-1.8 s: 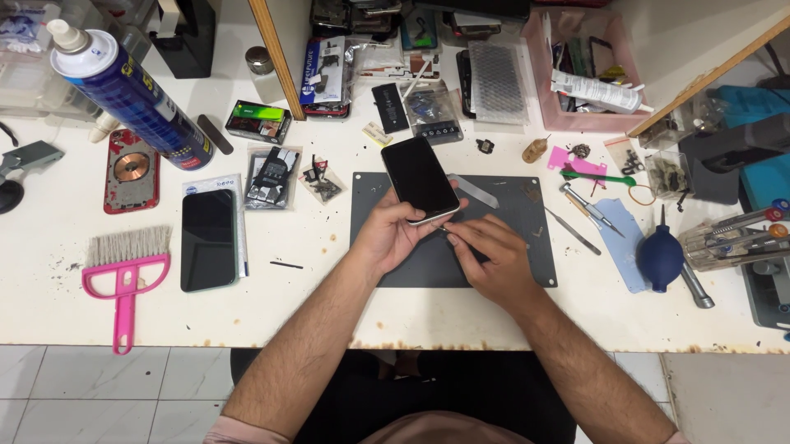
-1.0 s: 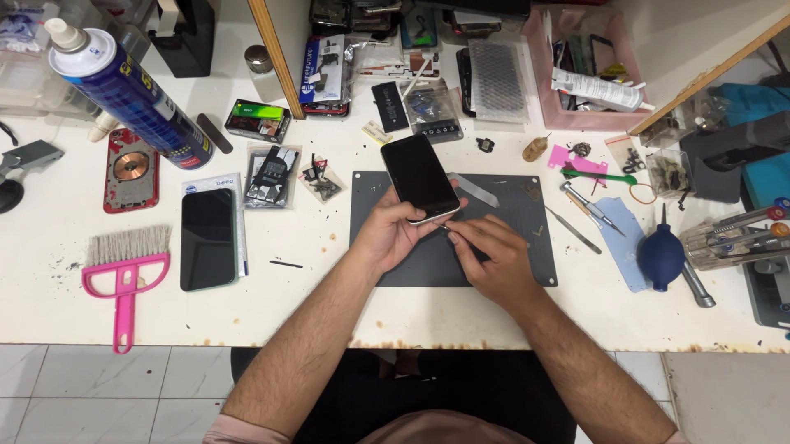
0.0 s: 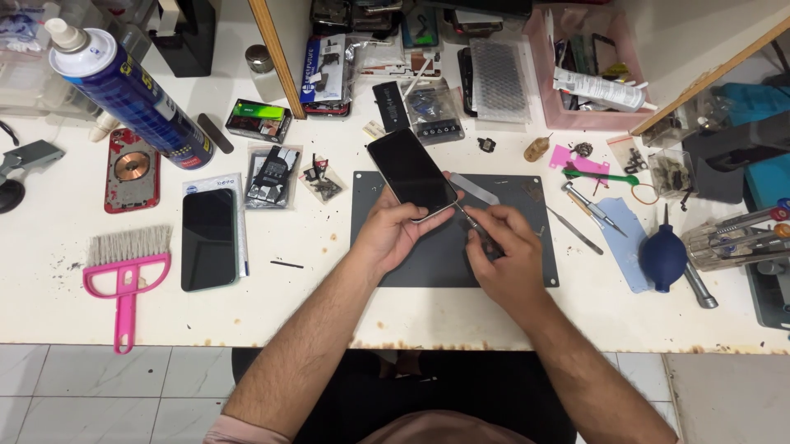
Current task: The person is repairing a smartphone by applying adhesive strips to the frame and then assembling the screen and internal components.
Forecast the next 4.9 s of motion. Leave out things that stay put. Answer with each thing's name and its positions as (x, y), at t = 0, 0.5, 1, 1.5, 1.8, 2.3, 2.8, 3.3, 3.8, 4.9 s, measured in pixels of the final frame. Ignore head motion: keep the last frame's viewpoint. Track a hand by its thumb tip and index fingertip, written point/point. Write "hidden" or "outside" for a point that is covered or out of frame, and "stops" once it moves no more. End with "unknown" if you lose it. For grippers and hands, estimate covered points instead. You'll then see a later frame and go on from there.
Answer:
silver screwdriver with black cap: (478, 229) (469, 250) (463, 250) (461, 249) (462, 250) (457, 248) (462, 250) (460, 255) (450, 247) (454, 249)
right hand: (473, 231)/(467, 211) (461, 249)/(461, 237) (456, 249)/(454, 238) (455, 249)/(454, 238) (455, 247)/(455, 237) (454, 251)/(456, 238) (454, 248)/(457, 247) (453, 254)/(452, 252) (457, 250)/(448, 255) (447, 253)/(451, 254)

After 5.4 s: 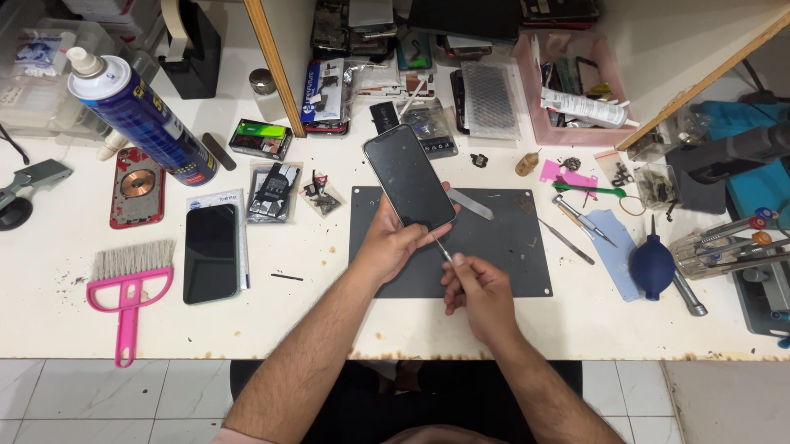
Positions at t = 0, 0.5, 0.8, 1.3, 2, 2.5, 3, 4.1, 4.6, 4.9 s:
white smartphone with black screen: (409, 180) (410, 181) (409, 181) (409, 182) (410, 181) (411, 183) (399, 179) (438, 206) stops
silver screwdriver with black cap: (448, 258) (448, 257) (447, 254) (448, 257) (448, 256) (450, 259) (462, 247) (475, 273) stops
left hand: (432, 234)/(419, 179) (432, 233)/(419, 179) (431, 236)/(417, 177) (430, 236)/(419, 176) (426, 232)/(421, 181) (426, 234)/(421, 180) (417, 211)/(406, 177) (431, 207)/(416, 177) stops
right hand: (455, 258)/(443, 270) (454, 260)/(446, 272) (452, 263)/(448, 269) (455, 258)/(444, 273) (448, 264)/(447, 268) (451, 261)/(446, 276) (465, 259)/(461, 245) (450, 224)/(454, 199) (577, 251)/(518, 293) (492, 194)/(476, 246)

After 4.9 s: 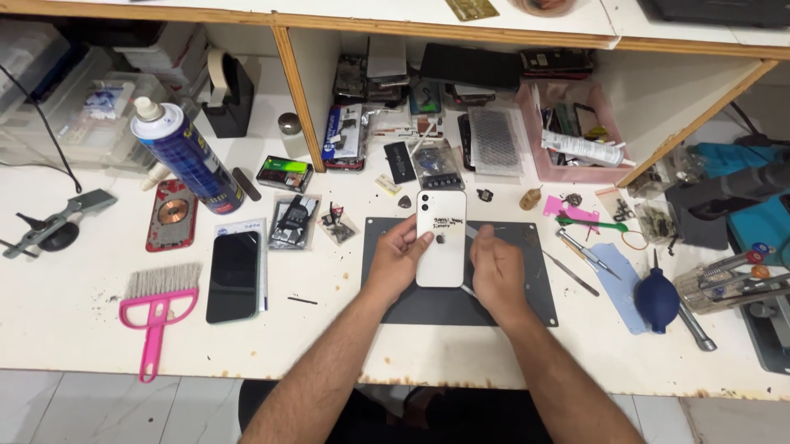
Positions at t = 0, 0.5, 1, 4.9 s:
white smartphone with black screen: (441, 238) (440, 238) (422, 237) hidden
silver screwdriver with black cap: (469, 292) (469, 292) hidden (464, 277)
left hand: (434, 234)/(429, 212) (432, 231)/(430, 217) (409, 223)/(413, 216) unknown
right hand: (493, 225)/(479, 274) (498, 221)/(488, 268) (448, 268)/(449, 262) (461, 287)/(458, 268)

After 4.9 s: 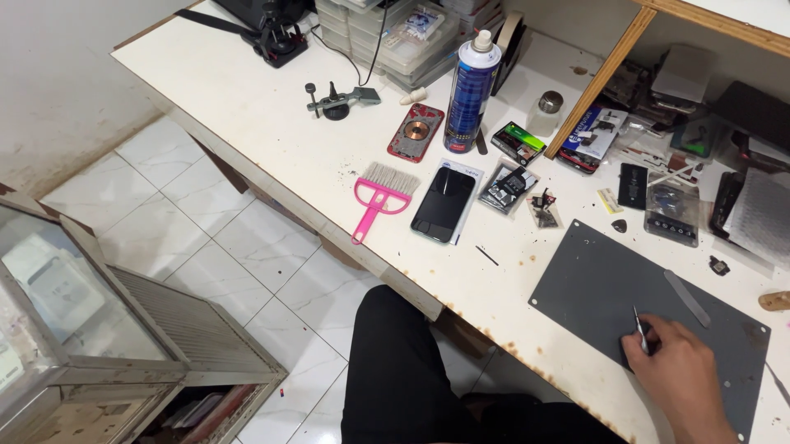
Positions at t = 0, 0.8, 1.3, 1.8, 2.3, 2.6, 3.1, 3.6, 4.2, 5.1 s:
silver screwdriver with black cap: (642, 333) (640, 333) (623, 345) (624, 357) (641, 355) (656, 347) stops
phone part in bubble wrap sleeve: (759, 216) (759, 216) (759, 216) (759, 216) (759, 216) (759, 216) (773, 206) (770, 196) outside (777, 209)
right hand: (636, 340)/(638, 321) (636, 339)/(636, 321) (631, 353)/(644, 337) (646, 363)/(655, 356) (692, 354)/(706, 352) (785, 247)/outside (737, 214)/outside (733, 207)/outside (761, 206)/outside (673, 177)/(690, 182)

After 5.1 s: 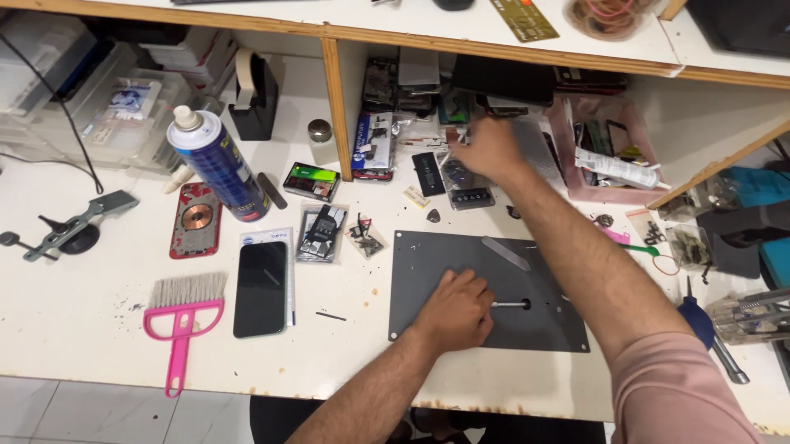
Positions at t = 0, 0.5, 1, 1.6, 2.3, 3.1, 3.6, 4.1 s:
blue and white package: (373, 142) (372, 139) (373, 124) (390, 98) (377, 131) (375, 145) stops
right hand: (451, 157)/(466, 153) (381, 148)/(391, 148) (378, 128)/(382, 125) (396, 99)/(398, 95) (383, 134)/(386, 131) (396, 142)/(395, 142) (388, 149)/(396, 146) (426, 92)/(428, 96)

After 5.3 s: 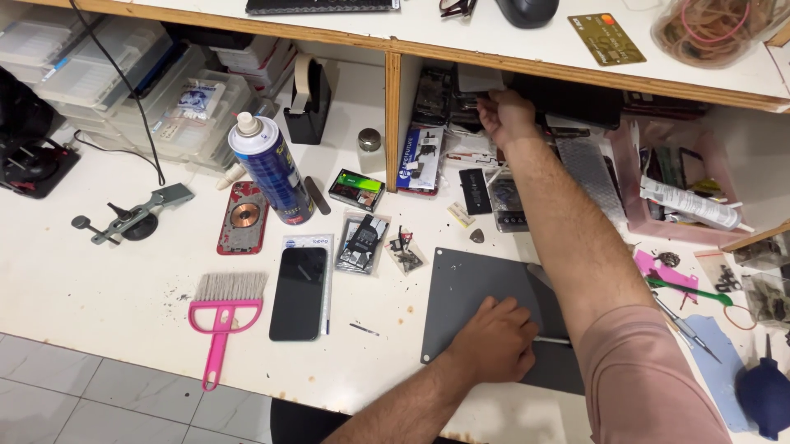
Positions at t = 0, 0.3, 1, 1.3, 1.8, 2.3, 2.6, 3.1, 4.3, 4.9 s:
left hand: (527, 346)/(519, 341) (527, 346)/(522, 340) (528, 344)/(528, 332) (545, 348)/(551, 332) (537, 366)/(533, 333) (532, 390)/(533, 355) (517, 391)/(512, 351) (510, 373)/(493, 340) stops
right hand: (493, 95)/(490, 91) (488, 101)/(487, 100) (598, 336)/(603, 319) (655, 404)/(653, 418) (644, 431)/(645, 428) outside outside outside outside outside

